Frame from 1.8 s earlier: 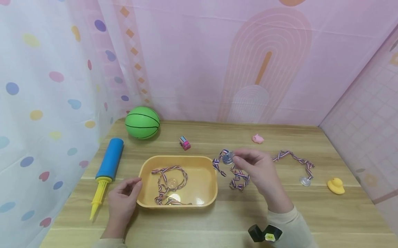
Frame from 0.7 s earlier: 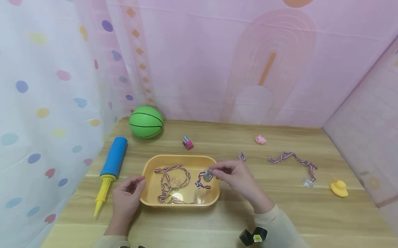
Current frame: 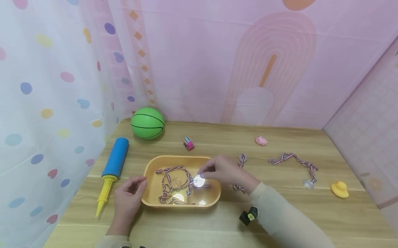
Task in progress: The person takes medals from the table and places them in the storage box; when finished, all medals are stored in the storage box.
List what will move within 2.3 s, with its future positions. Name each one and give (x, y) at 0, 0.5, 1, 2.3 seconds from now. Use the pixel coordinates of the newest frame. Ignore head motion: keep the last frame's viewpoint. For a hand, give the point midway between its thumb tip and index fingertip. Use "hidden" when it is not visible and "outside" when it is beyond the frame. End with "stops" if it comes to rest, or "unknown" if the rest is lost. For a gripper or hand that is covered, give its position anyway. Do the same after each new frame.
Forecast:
silver medal with striped ribbon: (199, 181) (197, 188) (195, 193) (194, 196)
right hand: (191, 175) (188, 182) (185, 187) (185, 185)

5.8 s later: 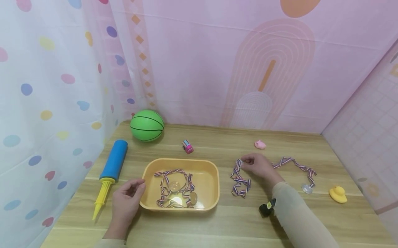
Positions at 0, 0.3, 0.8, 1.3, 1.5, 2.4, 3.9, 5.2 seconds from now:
silver medal with striped ribbon: (239, 163) (240, 164) (233, 168) (234, 167) (235, 166) (238, 162) (244, 143) hidden
right hand: (231, 162) (233, 163) (229, 163) (223, 167) (224, 167) (231, 160) (237, 141) unknown

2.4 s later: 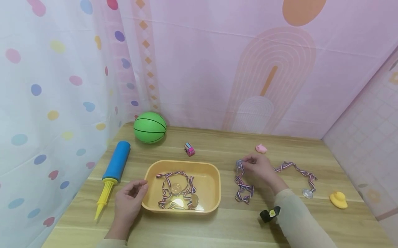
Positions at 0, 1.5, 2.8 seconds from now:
silver medal with striped ribbon: (239, 165) (245, 146) hidden
right hand: (233, 163) (239, 143) unknown

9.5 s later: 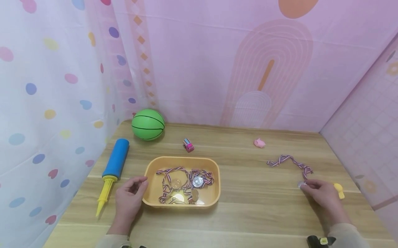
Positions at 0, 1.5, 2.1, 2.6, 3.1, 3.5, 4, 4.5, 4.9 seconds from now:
silver medal with striped ribbon: (302, 185) (260, 189) (243, 195) (242, 194) (243, 194) (244, 194) (246, 189) (248, 185) (251, 180)
right hand: (292, 182) (248, 187) (232, 191) (232, 191) (233, 193) (234, 193) (237, 188) (239, 184) (243, 179)

